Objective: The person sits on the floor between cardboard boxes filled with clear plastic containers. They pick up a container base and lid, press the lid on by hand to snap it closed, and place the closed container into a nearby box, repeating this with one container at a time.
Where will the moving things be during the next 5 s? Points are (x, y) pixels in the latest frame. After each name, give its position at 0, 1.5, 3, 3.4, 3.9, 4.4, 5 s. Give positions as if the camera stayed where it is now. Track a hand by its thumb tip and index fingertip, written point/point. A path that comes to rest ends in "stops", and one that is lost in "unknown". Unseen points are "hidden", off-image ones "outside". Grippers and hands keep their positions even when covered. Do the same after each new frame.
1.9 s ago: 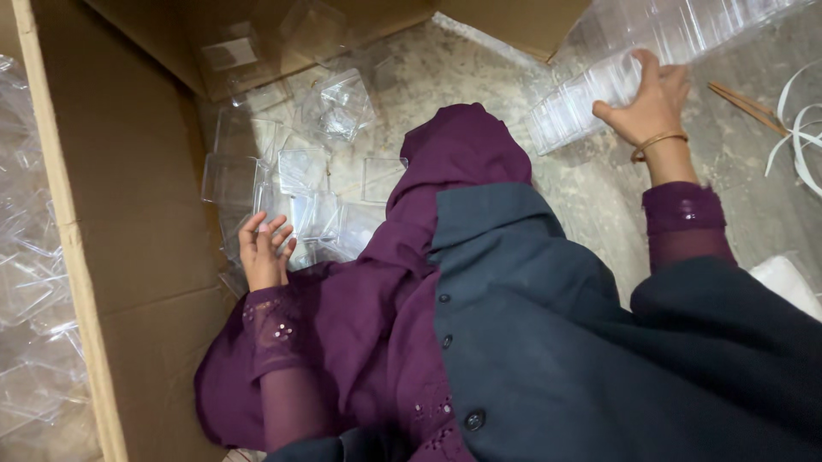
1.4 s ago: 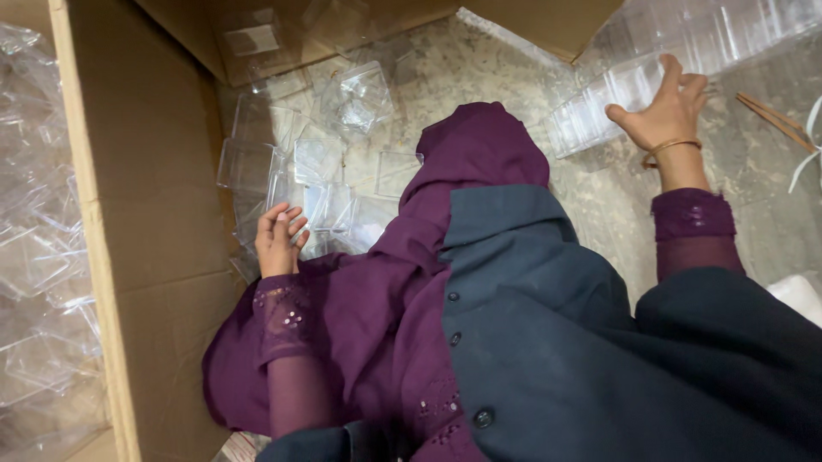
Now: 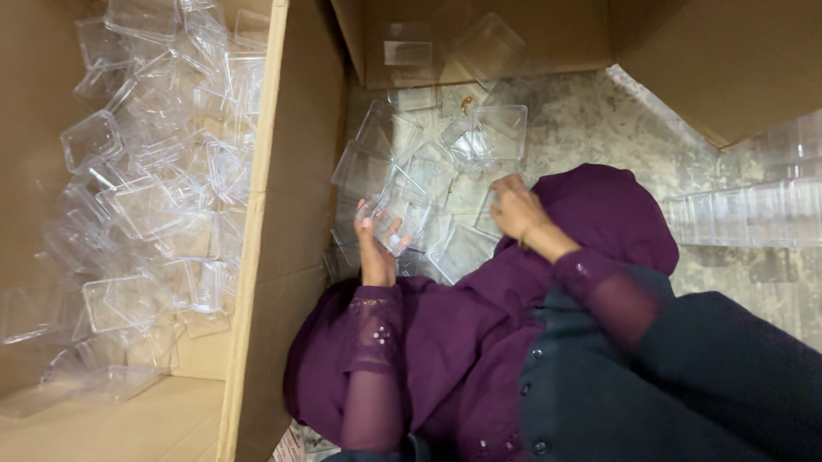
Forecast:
clear plastic container base: (399, 218) (412, 231) (415, 240) (433, 248) (420, 238) (444, 261) outside
clear plastic lid: (495, 208) (432, 230) (433, 237) (439, 244) (424, 230) (447, 256) outside
left hand: (366, 220)/(363, 203) (386, 216)/(406, 202) (394, 219)/(417, 211) (420, 230)/(428, 221) (384, 215)/(399, 209) (425, 233)/(438, 219) (364, 214)/(371, 214)
right hand: (489, 205)/(488, 180) (433, 257)/(426, 205) (441, 276)/(417, 205) (437, 243)/(427, 215) (427, 261)/(429, 221) (450, 269)/(443, 225) outside

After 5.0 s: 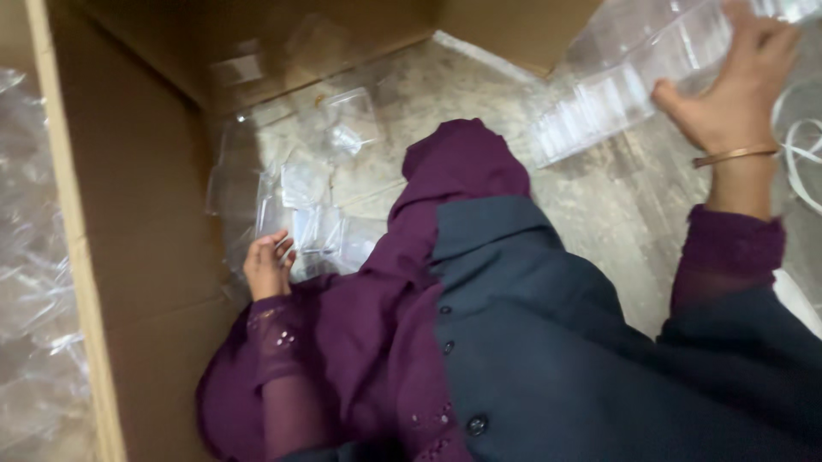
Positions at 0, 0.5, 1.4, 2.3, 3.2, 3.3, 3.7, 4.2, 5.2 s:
clear plastic container base: (700, 51) (640, 76) hidden hidden hidden hidden hidden hidden hidden
clear plastic lid: (706, 47) (645, 73) hidden hidden hidden hidden hidden hidden hidden
clear plastic container base: hidden hidden hidden (327, 167) (319, 226) (313, 227) (307, 227) (304, 230) (313, 228)
clear plastic lid: hidden hidden hidden hidden hidden hidden (352, 237) (357, 196) (319, 218)
left hand: (267, 233)/(275, 232) (273, 237)/(280, 233) (294, 232)/(303, 227) (300, 231)/(309, 228) (284, 233)/(276, 222) (280, 235)/(270, 225) (269, 233)/(275, 231) (270, 229)/(268, 223) (275, 222)/(301, 205)
right hand: (674, 93)/(730, 27) (609, 103)/(659, 57) (349, 186)/(320, 165) (337, 171)/(307, 154) (350, 219)/(346, 211) (353, 239)/(347, 219) (359, 251)/(348, 239) (376, 190)/(364, 184) (339, 249)/(286, 179)

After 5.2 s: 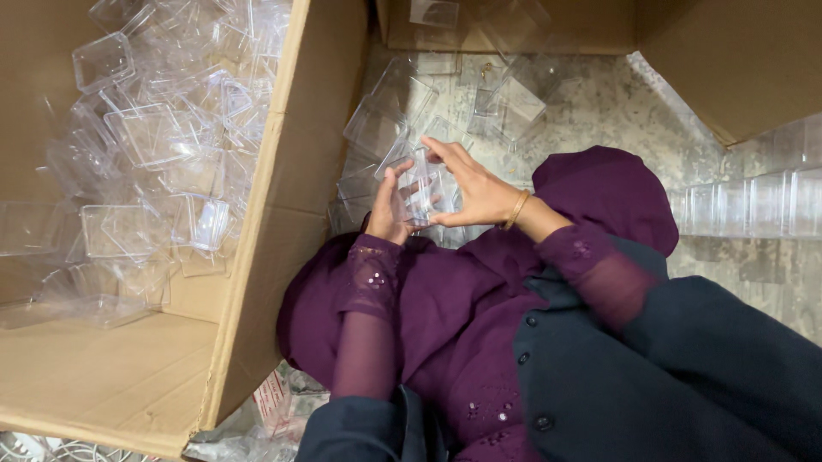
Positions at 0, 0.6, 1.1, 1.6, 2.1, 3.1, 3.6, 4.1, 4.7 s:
clear plastic container base: (414, 190) (417, 193) (435, 206) (420, 192) (436, 207) hidden hidden hidden hidden
clear plastic lid: (435, 186) (434, 190) (442, 200) (423, 185) (442, 203) hidden hidden hidden hidden
clear plastic container base: hidden hidden hidden hidden hidden (382, 99) (358, 182) (362, 191) (375, 192)
left hand: (387, 170)/(411, 163) (390, 173)/(415, 168) (414, 180)/(417, 162) (387, 171)/(406, 175) (416, 178)/(429, 182) (388, 121)/(389, 107) (342, 167)/(332, 149) (328, 179)/(356, 166) (332, 178)/(365, 172)
right hand: (439, 222)/(425, 138) (438, 228)/(417, 148) (439, 202)/(430, 167) (425, 216)/(427, 172) (448, 205)/(443, 190) unknown

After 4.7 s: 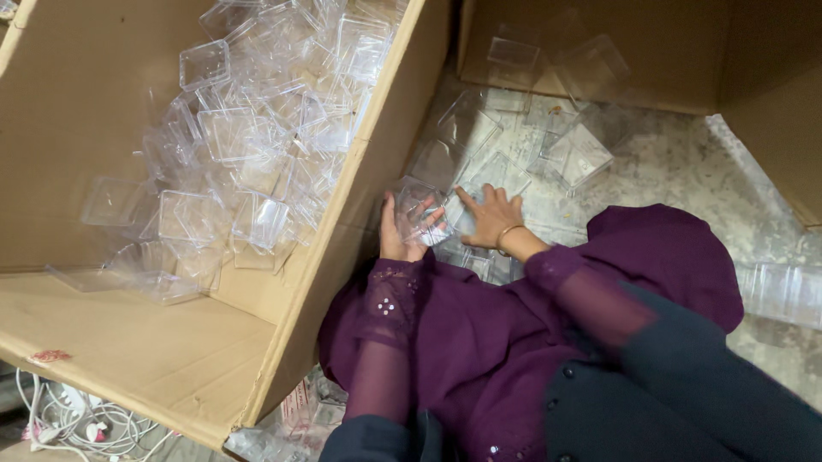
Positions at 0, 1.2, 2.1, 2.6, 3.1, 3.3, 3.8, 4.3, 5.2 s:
clear plastic container base: (423, 213) (454, 224) (459, 225) (462, 229) outside outside outside outside hidden
clear plastic lid: (482, 205) (474, 225) (479, 225) (479, 228) outside outside outside outside hidden
left hand: (385, 195)/(416, 192) (431, 195)/(459, 192) (433, 196)/(461, 193) (435, 197)/(463, 196) (401, 195)/(424, 195) (400, 197)/(424, 200) (395, 198)/(418, 202) (395, 201)/(416, 206) (401, 205)/(420, 208)
right hand: (464, 242)/(459, 187) (469, 260)/(487, 214) (480, 262)/(474, 183) (476, 266)/(469, 189) (758, 251)/outside outside outside outside (706, 313)/(798, 334)

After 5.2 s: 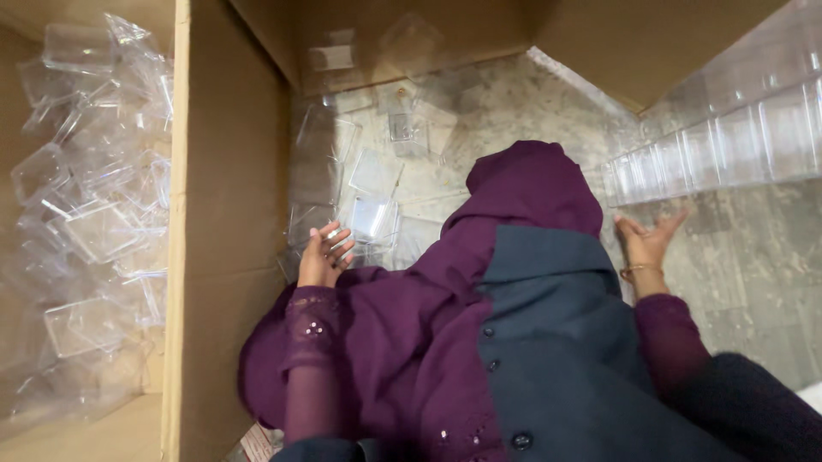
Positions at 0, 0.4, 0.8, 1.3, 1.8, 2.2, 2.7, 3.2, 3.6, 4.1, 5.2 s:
closed clear plastic container: (735, 148) (706, 155) (752, 173) outside hidden hidden hidden hidden hidden hidden hidden
stack of clear plastic containers: (674, 164) (655, 169) (695, 180) (782, 211) (765, 187) (726, 191) hidden hidden hidden hidden hidden
clear plastic container base: (781, 136) (744, 145) (791, 164) outside hidden hidden hidden hidden hidden hidden hidden
clear plastic container base: (792, 135) (786, 135) outside outside hidden hidden hidden hidden hidden hidden hidden
clear plastic container base: hidden hidden hidden hidden hidden hidden hidden (381, 205) (368, 211) (367, 214) (367, 224)
clear plastic lid: hidden hidden hidden hidden hidden hidden hidden hidden (385, 176) (399, 180) (377, 204)
clear plastic container base: (407, 132) (407, 132) (407, 132) (407, 132) (407, 132) (407, 132) (404, 124) (454, 169) stops
left hand: (313, 229)/(336, 225) (313, 230)/(336, 226) (308, 234)/(333, 230) (289, 244)/(312, 240) (315, 237)/(323, 226) (328, 219)/(332, 209) (357, 214)/(360, 204) (350, 198)/(353, 194) (339, 195)/(348, 191) (337, 197)/(345, 192) (336, 204)/(358, 194)
right hand: (617, 217)/(694, 204) (610, 193)/(688, 174) (628, 208)/(696, 192) (679, 230)/(742, 222) (697, 217)/(728, 217) (485, 146)/(486, 126) (403, 156)/(383, 119) (394, 195)/(379, 167) (387, 175)/(383, 146) (411, 185)/(411, 152) (378, 233)/(367, 168)

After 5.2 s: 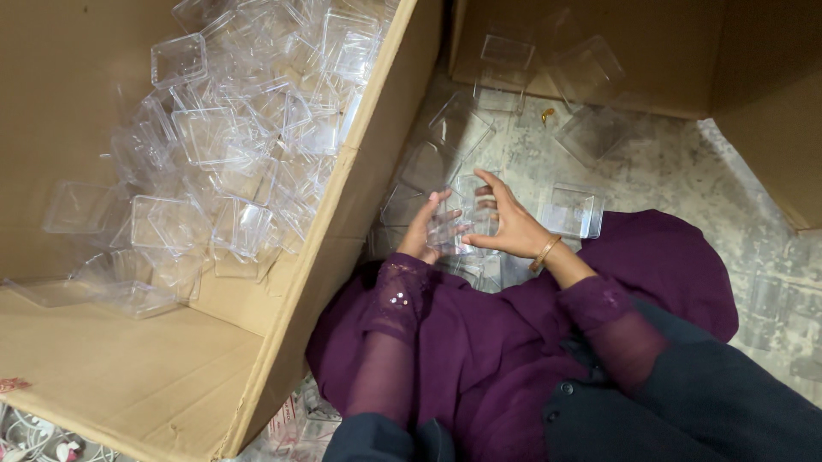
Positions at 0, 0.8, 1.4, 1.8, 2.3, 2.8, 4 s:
clear plastic container base: (450, 225) (477, 233) (488, 226) (487, 221) (472, 245) (453, 238) (464, 228)
clear plastic lid: (475, 212) (486, 228) (495, 221) (494, 217) (478, 241) (459, 235) (476, 226)
left hand: (432, 196)/(449, 191) (460, 185)/(446, 157) (782, 292)/(757, 258) (715, 220)/(720, 156) (482, 253)/(477, 213) (449, 216)/(446, 197) (472, 246)/(448, 175)
right hand: (466, 241)/(478, 173) (478, 253)/(485, 186) (483, 246)/(495, 182) (483, 242)/(493, 187) (481, 253)/(471, 214) (483, 248)/(507, 152) (478, 258)/(468, 193)

